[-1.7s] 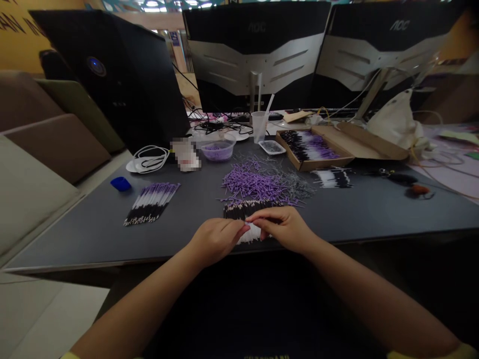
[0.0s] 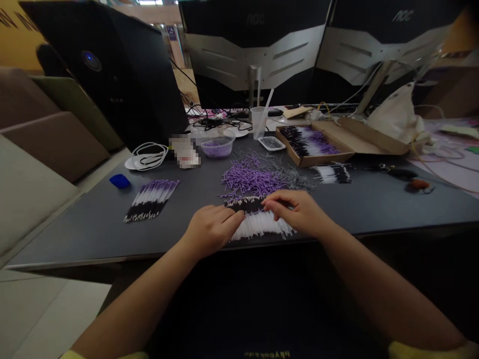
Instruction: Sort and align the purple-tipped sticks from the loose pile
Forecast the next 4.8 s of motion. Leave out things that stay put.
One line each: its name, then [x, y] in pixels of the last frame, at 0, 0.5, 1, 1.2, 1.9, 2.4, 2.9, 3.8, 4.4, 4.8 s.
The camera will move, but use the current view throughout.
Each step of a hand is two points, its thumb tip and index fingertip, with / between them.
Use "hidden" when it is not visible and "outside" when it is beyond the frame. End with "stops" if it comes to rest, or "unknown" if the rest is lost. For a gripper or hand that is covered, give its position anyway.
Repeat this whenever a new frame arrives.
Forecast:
purple-tipped pen refill: [244, 213] [237, 205] [238, 204] [242, 214] [241, 207] [242, 207] [243, 207] [248, 211] [249, 214] [246, 205]
left hand: [238, 220]/[243, 217] [233, 214]/[240, 211] [233, 213]/[240, 206] [236, 221]/[248, 214] [232, 213]/[244, 206] [232, 214]/[245, 206] [232, 214]/[245, 206] [237, 220]/[249, 211] [242, 220]/[248, 213] [232, 207]/[233, 205]
right hand: [268, 203]/[265, 207] [294, 187]/[291, 186] [294, 181]/[296, 184] [286, 186]/[288, 185] [276, 199]/[278, 198] [277, 202]/[280, 202] [277, 202]/[279, 202] [267, 207]/[264, 204] [258, 219]/[259, 217] [266, 209]/[261, 206]

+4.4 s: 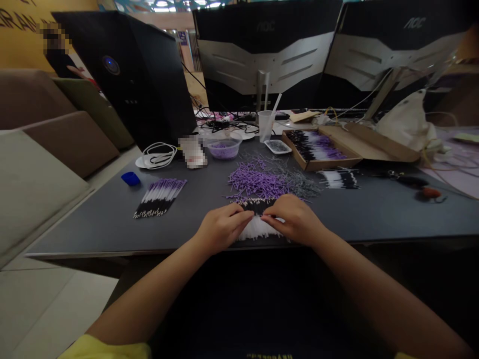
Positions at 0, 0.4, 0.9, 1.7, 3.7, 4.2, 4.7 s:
purple-tipped pen refill: [254, 214] [251, 206] [221, 203] [187, 203] hidden hidden hidden
left hand: [247, 220]/[253, 214] [238, 207]/[239, 205] [211, 186]/[212, 185] [190, 195]/[189, 194] unknown
right hand: [263, 220]/[264, 218] [272, 210]/[266, 207] [287, 202]/[281, 195] [305, 195]/[305, 199] [303, 226]/[298, 234] [257, 255]/[259, 254] [257, 280]/[258, 285]

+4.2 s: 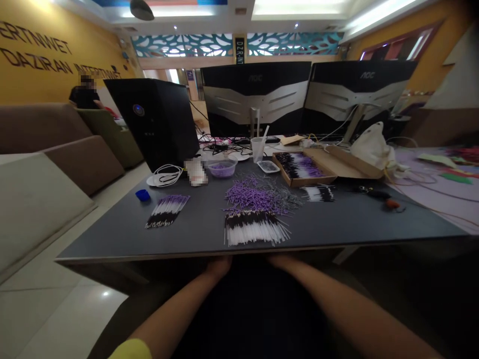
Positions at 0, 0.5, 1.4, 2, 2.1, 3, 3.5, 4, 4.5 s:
right hand: [251, 261]/[253, 261] [250, 281]/[251, 286] [272, 205]/[268, 201] [278, 201]/[276, 202] [279, 201]/[278, 202] [280, 206]/[280, 208] [276, 203]/[277, 205] [266, 187]/[263, 188] [254, 197]/[250, 196]

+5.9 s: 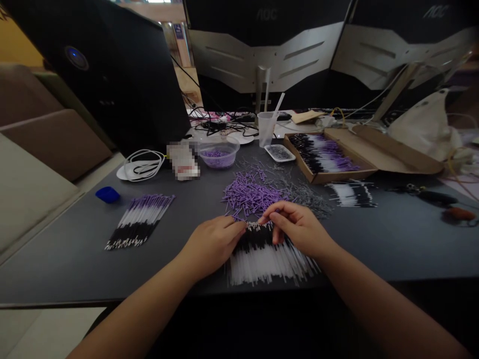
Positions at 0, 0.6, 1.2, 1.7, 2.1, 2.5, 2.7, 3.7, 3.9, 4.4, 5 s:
left hand: [242, 231]/[244, 229] [241, 239]/[243, 237] [240, 239]/[246, 238] [240, 232]/[245, 229] [235, 226]/[239, 223] [233, 231]/[237, 224] [241, 235]/[247, 227] [238, 236]/[252, 222] stops
right hand: [268, 214]/[264, 217] [262, 238]/[250, 234] [259, 239]/[247, 235] [312, 222]/[305, 223] [305, 215]/[303, 219] [299, 202]/[294, 199] [298, 203]/[294, 204] [280, 208]/[278, 205] [279, 211]/[279, 211] stops

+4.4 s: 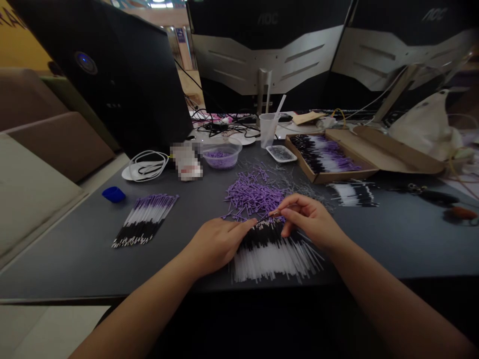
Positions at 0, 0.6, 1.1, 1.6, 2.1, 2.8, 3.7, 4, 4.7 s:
purple-tipped pen refill: [255, 223] [256, 225] [256, 224] [256, 224] [257, 224] [263, 223] [227, 212] [190, 211] [166, 219]
left hand: [241, 235]/[254, 223] [242, 236]/[255, 223] [242, 236]/[254, 224] [242, 236]/[254, 225] [242, 237]/[254, 223] [244, 239]/[258, 224] [218, 204]/[215, 197] [196, 197]/[199, 190] [267, 291]/[265, 234]
right hand: [281, 210]/[281, 210] [280, 212]/[280, 211] [282, 210]/[280, 210] [282, 212]/[280, 212] [277, 218]/[274, 216] [271, 228]/[264, 220] [271, 238]/[271, 241] [273, 231]/[274, 237] [282, 283]/[269, 233]

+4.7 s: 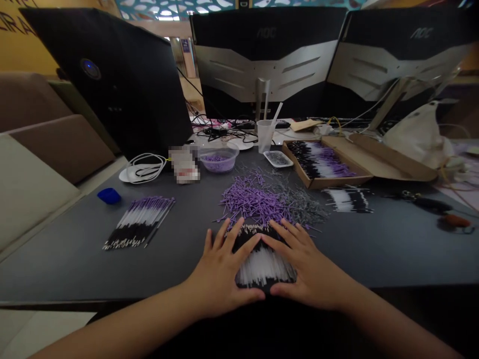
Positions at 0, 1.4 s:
bunch of black-and-white pen refills: [262, 259] [252, 208]
left hand: [258, 298]/[258, 238] [253, 236]/[253, 198]
right hand: [274, 290]/[262, 238] [256, 225]/[254, 202]

